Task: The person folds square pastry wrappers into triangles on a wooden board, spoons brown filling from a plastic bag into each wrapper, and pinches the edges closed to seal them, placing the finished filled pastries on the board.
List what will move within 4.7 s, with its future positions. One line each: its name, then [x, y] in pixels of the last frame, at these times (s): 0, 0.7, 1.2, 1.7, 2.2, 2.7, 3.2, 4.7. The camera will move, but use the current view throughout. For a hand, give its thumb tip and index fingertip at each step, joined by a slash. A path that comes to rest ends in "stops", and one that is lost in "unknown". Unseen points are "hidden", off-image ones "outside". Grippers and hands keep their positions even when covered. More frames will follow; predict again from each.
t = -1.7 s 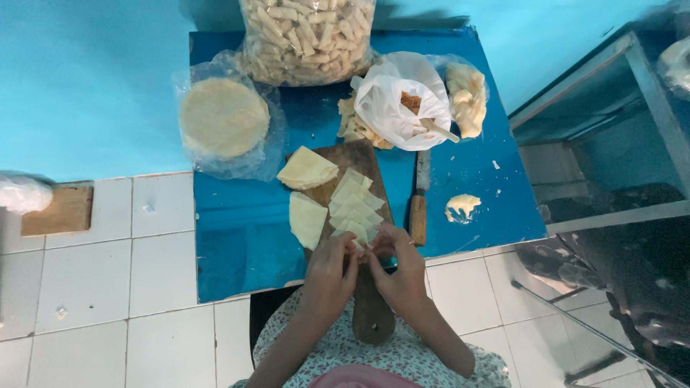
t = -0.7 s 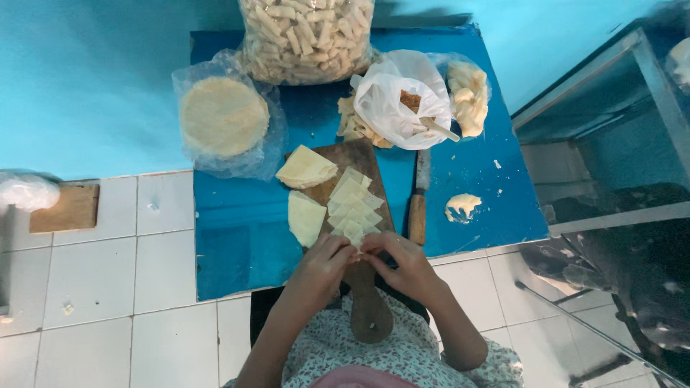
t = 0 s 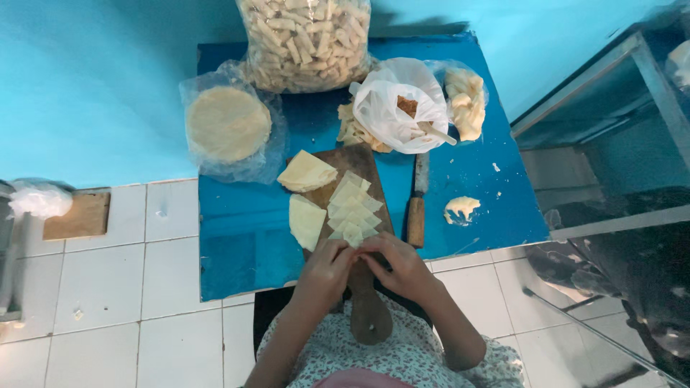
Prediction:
left hand: [353, 261]/[354, 252] [348, 258]/[352, 254] [349, 255]/[349, 253] [351, 263]/[349, 255] [349, 254]/[345, 250] [347, 248]/[346, 244] [347, 249]/[348, 245] [342, 243]/[343, 230]
right hand: [364, 258]/[365, 246] [365, 255]/[358, 231] [369, 264]/[364, 256] [363, 259]/[366, 242] [361, 254]/[360, 242] [366, 245]/[360, 226] [367, 241]/[360, 217] [364, 242]/[357, 229]

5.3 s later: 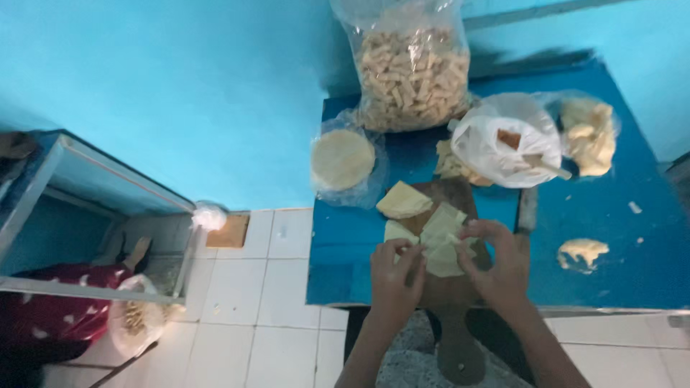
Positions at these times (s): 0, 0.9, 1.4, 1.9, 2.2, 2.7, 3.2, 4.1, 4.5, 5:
small plastic spoon: [546, 166] [546, 166] [546, 166] [546, 166] [546, 166] [555, 152] [553, 152] [551, 181] [494, 248] [482, 245]
thin pastry wrapper: [438, 245] [463, 270] [417, 167] hidden hidden hidden hidden hidden hidden hidden
thin pastry wrapper: [444, 264] [444, 264] [444, 264] [444, 264] [444, 264] [444, 264] [444, 264] [444, 264] [472, 240] [479, 236]
left hand: [428, 261]/[427, 246] [470, 277]/[463, 265] [418, 176]/[421, 170] [439, 36]/[434, 2] [469, 242]/[475, 210] [450, 269]/[439, 246] [455, 265]/[441, 249] [451, 251]/[443, 234] [454, 253]/[445, 230] [457, 247]/[446, 225]
right hand: [455, 245]/[468, 225] [472, 275]/[486, 244] [532, 281]/[545, 255] [544, 289]/[555, 269] [588, 215]/[607, 199] [558, 148]/[566, 135] [573, 143]/[573, 134] [601, 177]/[603, 170] [533, 238]/[531, 231] [523, 253]/[513, 247]

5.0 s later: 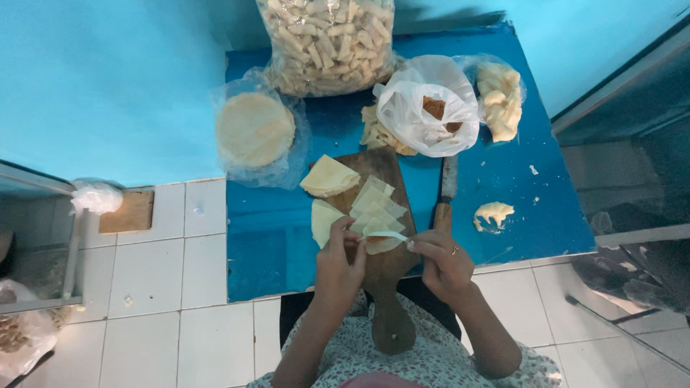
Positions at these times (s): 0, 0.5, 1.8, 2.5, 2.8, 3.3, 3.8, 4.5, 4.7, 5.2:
small plastic spoon: [388, 235] [395, 233] [461, 129] stops
thin pastry wrapper: [379, 244] [380, 244] [374, 240] [368, 230] [366, 228] [366, 230] [369, 228] stops
left hand: [363, 242]/[351, 219] [364, 243]/[352, 221] [356, 247]/[353, 223] [359, 240]/[354, 214] [359, 240]/[355, 217] [358, 247]/[358, 238] [356, 245]/[362, 235] [359, 248]/[363, 239] [359, 244]/[364, 235] [361, 234]/[360, 227]
right hand: [424, 245]/[415, 244] [438, 240]/[428, 239] [444, 180]/[454, 153] [377, 239]/[386, 219] [367, 244]/[372, 226] [377, 250]/[378, 228] [378, 252]/[378, 229] [378, 249]/[378, 232] stops

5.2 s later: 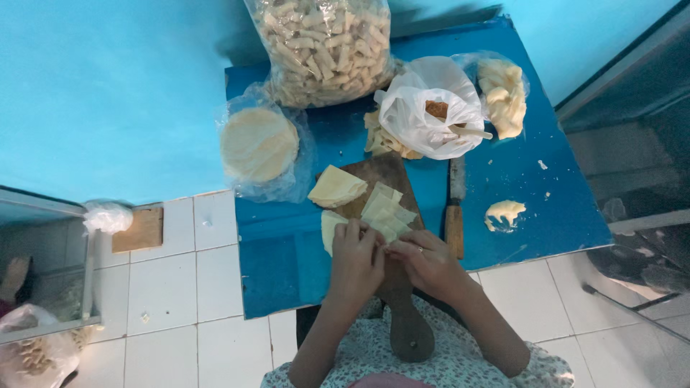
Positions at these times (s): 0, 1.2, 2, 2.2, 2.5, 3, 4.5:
thin pastry wrapper: [387, 237] [389, 237] [388, 232] [383, 228] [387, 226] [413, 248] hidden
left hand: [379, 248]/[378, 242] [381, 244]/[381, 240] [378, 238]/[379, 234] [375, 235]/[373, 225] [378, 244]/[374, 223] [411, 259]/[415, 245] [386, 254]/[368, 230]
right hand: [398, 257]/[393, 243] [398, 250]/[392, 231] [401, 247]/[396, 235] [400, 240]/[395, 224] [398, 233]/[402, 219] [417, 242]/[406, 216] [466, 139]/[477, 124]

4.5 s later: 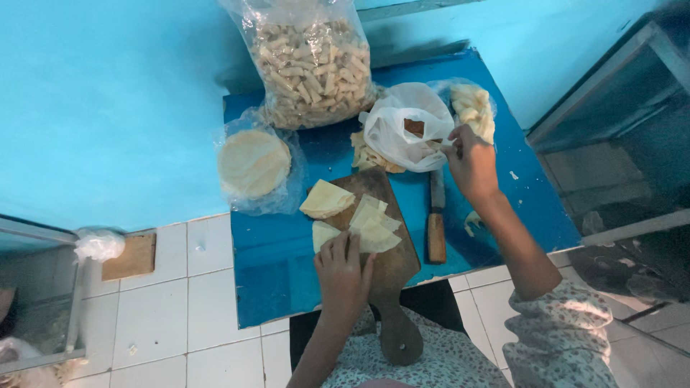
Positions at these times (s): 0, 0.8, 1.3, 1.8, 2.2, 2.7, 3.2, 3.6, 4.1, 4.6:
small plastic spoon: [442, 145] [449, 140] [426, 192] [390, 232] [393, 237] [394, 239] [463, 148] [451, 147] stops
left hand: [373, 257]/[355, 235] [364, 247]/[355, 240] [362, 245]/[355, 232] [368, 243]/[360, 228] [369, 243]/[361, 228] [369, 243]/[361, 228] [373, 245]/[370, 231] [371, 247]/[367, 230] [366, 247]/[362, 230] [365, 246]/[367, 235]
right hand: [441, 149]/[450, 136] [469, 126]/[475, 110] [456, 183]/[458, 166] [421, 234]/[423, 226] [425, 241]/[423, 238] [427, 242]/[423, 238] [486, 148]/[492, 133] [415, 213]/[423, 188] [386, 242]/[389, 213] [379, 252]/[379, 226]

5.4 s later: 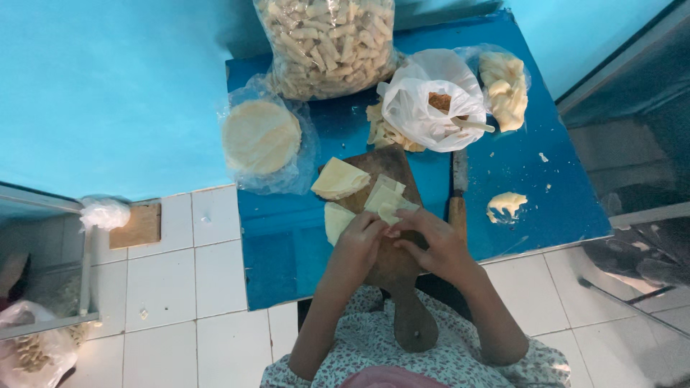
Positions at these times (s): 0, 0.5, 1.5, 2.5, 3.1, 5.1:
right hand: [399, 243]/[399, 211] [398, 233]/[401, 213] [403, 240]/[399, 222] [408, 228]/[395, 199] [405, 225]/[394, 197] unknown

